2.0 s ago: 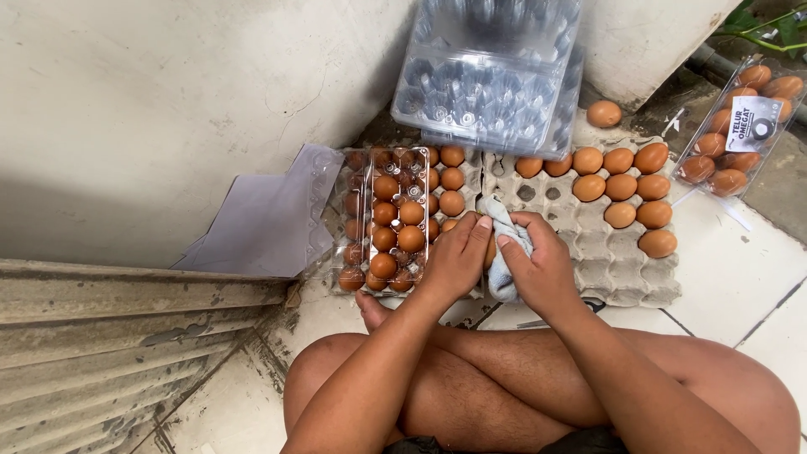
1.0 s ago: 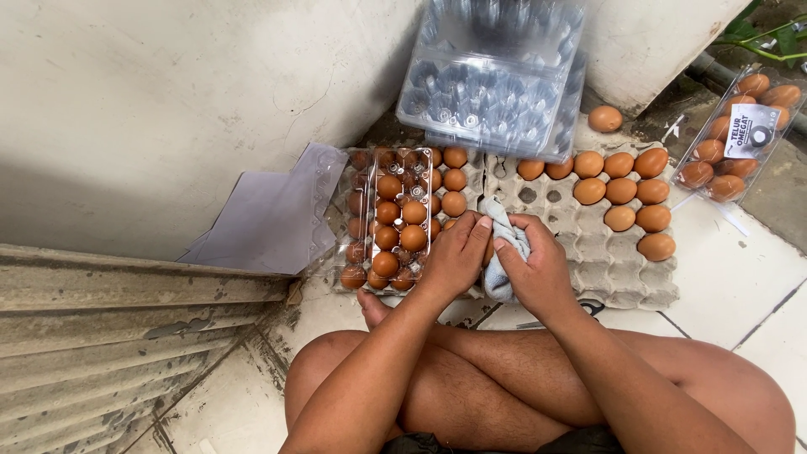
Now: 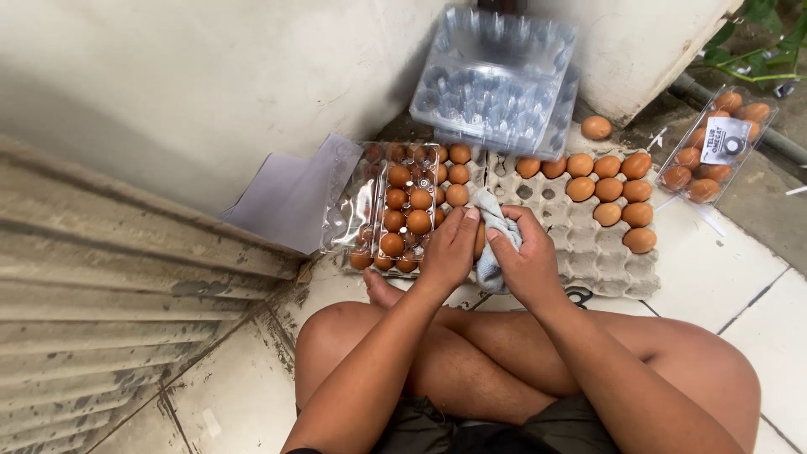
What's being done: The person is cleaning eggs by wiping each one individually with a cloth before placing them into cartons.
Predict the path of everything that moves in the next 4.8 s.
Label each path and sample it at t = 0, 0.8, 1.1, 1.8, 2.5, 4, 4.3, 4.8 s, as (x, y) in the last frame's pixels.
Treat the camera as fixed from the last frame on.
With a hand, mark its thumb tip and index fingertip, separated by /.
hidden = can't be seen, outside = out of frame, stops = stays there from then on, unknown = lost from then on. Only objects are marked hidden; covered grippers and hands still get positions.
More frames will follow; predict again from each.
light blue cloth: (494, 237) (492, 376) (493, 373) (497, 238) (524, 221) (576, 199) (620, 182) (696, 162)
brown egg: (478, 240) (469, 378) (467, 364) (483, 221) (499, 234) (351, 210) (416, 167) (417, 172)
left hand: (473, 207)/(483, 225) (459, 349)/(471, 364) (456, 336)/(468, 354) (481, 190)/(488, 216) (496, 205)/(501, 225) (355, 207)/(343, 193) (418, 177)/(417, 155) (422, 180)/(425, 172)
right hand: (491, 230)/(495, 209) (482, 366)/(490, 328) (483, 379)/(502, 328) (499, 215)/(501, 205) (544, 194)/(533, 191) (610, 178)/(604, 175) (658, 172)/(651, 171) (755, 152)/(733, 132)

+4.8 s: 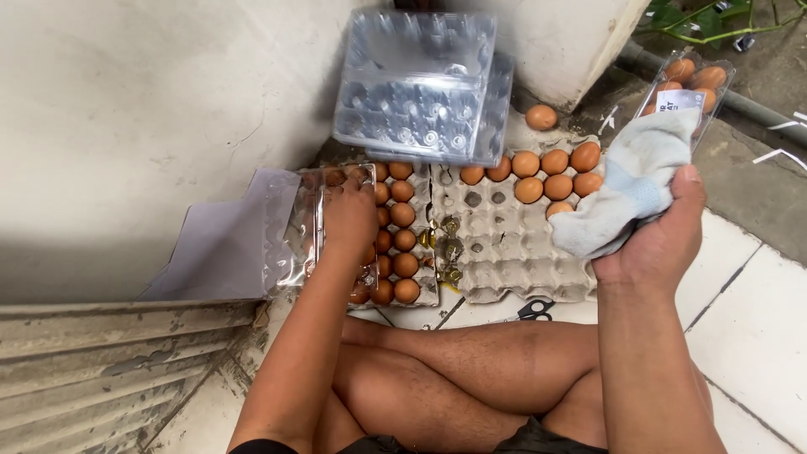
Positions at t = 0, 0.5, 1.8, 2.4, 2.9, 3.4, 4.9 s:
light blue cloth: (629, 183) (625, 190) (433, 290) (452, 262) (434, 276) (427, 278) (429, 297)
brown egg: (559, 211) hidden hidden (439, 277) hidden hidden (410, 250)
left hand: (363, 208)/(366, 197) (568, 239)/(570, 218) (394, 253)/(409, 252) (423, 260)/(436, 261) (409, 255)/(430, 255) (399, 256)/(423, 254) (400, 248)/(412, 247)
right hand: (688, 173)/(667, 142) (674, 183)/(666, 190) (432, 271)/(437, 256) (462, 230)/(455, 226) (434, 263)/(439, 256) (422, 276)/(430, 264) (437, 262)/(439, 260)

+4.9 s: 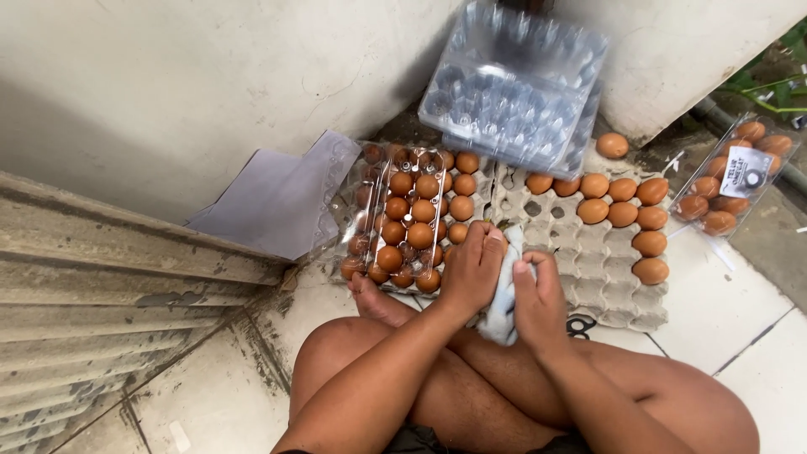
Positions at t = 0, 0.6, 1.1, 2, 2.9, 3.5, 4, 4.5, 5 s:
light blue cloth: (504, 289) (539, 259) (527, 278) (528, 279) (506, 302) (525, 257) (592, 244) (601, 242) (601, 246)
brown egg: (496, 238) (523, 269) hidden hidden hidden (476, 218) (424, 256) (421, 260) (417, 264)
left hand: (495, 233)/(498, 237) (530, 263)/(527, 262) (520, 251)/(518, 249) (519, 250)/(517, 248) (502, 238)/(501, 239) (465, 204)/(469, 199) (429, 273)/(427, 246) (409, 266)/(414, 265) (454, 258)/(451, 264)
right hand: (523, 256)/(521, 256) (569, 235)/(553, 239) (549, 244)/(535, 254) (552, 250)/(537, 260) (532, 263)/(516, 276) (543, 228)/(530, 239) (640, 214)/(620, 231) (652, 216)/(633, 232) (651, 221)/(628, 230)

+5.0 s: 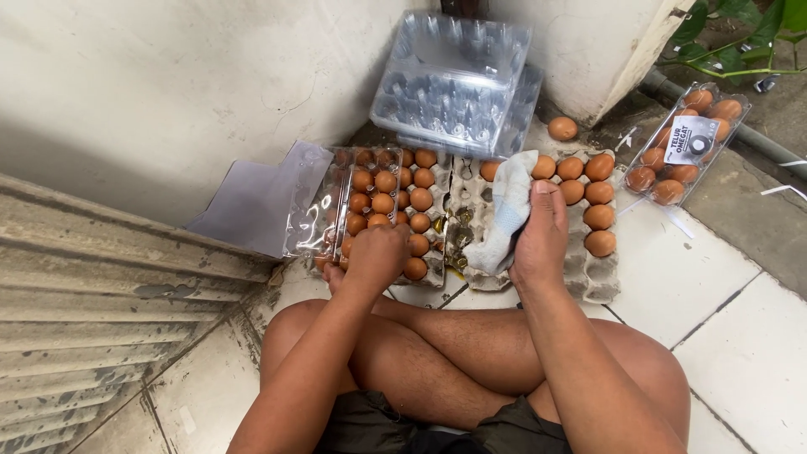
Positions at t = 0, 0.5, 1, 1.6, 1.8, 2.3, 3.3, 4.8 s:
light blue cloth: (506, 212) (437, 263) (467, 235) (495, 214) (483, 225) (446, 261) (424, 291) (445, 268)
brown egg: (541, 190) (541, 190) (505, 196) (455, 206) (436, 210) (431, 223) (419, 251) hidden
left hand: (402, 241)/(400, 246) (509, 232)/(512, 213) (541, 194)/(546, 185) (492, 191)/(481, 183) (431, 199)/(432, 197) (420, 244)/(430, 245) (404, 241)/(420, 254) (431, 253)/(439, 270)
right hand: (545, 185)/(527, 195) (427, 281)/(437, 229) (467, 232)/(472, 204) (502, 204)/(514, 184) (487, 213)/(507, 187) (452, 239)/(461, 243) (419, 276)/(427, 255) (452, 249)/(446, 242)

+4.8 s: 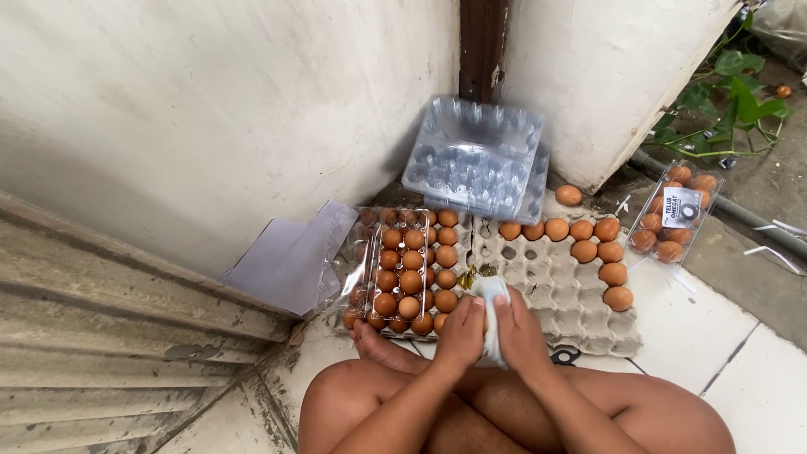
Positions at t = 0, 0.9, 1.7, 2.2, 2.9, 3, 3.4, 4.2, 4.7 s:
light blue cloth: (490, 315) (492, 325) (497, 323) (489, 332) (501, 312) (504, 315) (496, 319) (491, 321) (485, 327)
brown egg: hidden hidden hidden hidden (489, 311) (485, 306) (480, 301) (469, 292) hidden
left hand: (477, 300)/(482, 317) (478, 293)/(477, 305) (485, 293)/(487, 310) (474, 286)/(475, 295) (498, 304)/(491, 308) (501, 299)/(483, 295) (499, 297)/(480, 311) (483, 285)/(473, 282) (472, 277)/(467, 289)
right hand: (499, 296)/(487, 291) (498, 306)/(492, 294) (504, 303)/(492, 296) (491, 306)/(488, 298) (514, 287)/(504, 286) (514, 288)/(502, 287) (511, 296)/(494, 306) (494, 307)/(495, 290) (482, 306)/(489, 288)

